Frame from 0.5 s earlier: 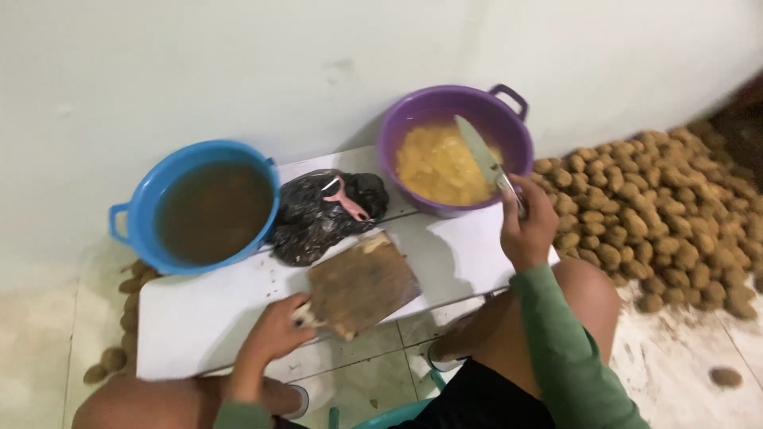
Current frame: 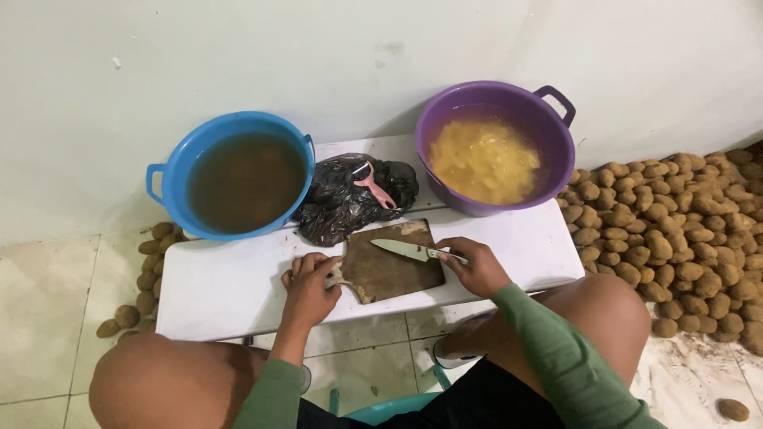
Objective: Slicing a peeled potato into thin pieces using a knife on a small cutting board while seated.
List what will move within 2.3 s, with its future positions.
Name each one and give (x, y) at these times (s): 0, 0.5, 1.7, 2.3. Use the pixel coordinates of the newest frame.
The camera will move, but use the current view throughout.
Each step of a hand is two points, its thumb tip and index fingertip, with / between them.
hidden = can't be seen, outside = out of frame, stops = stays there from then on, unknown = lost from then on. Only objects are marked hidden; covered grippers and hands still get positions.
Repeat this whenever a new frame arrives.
small wooden cutting board: (390, 262) (385, 264) (370, 268) (370, 268)
steel kitchen knife: (418, 251) (456, 244) (432, 270) hidden
left hand: (338, 289)/(338, 262) (329, 287)/(331, 262) outside (241, 187)/(240, 180)
right hand: (440, 253)/(435, 242) (480, 245)/(484, 251) (440, 95)/(438, 102) (415, 239)/(407, 247)

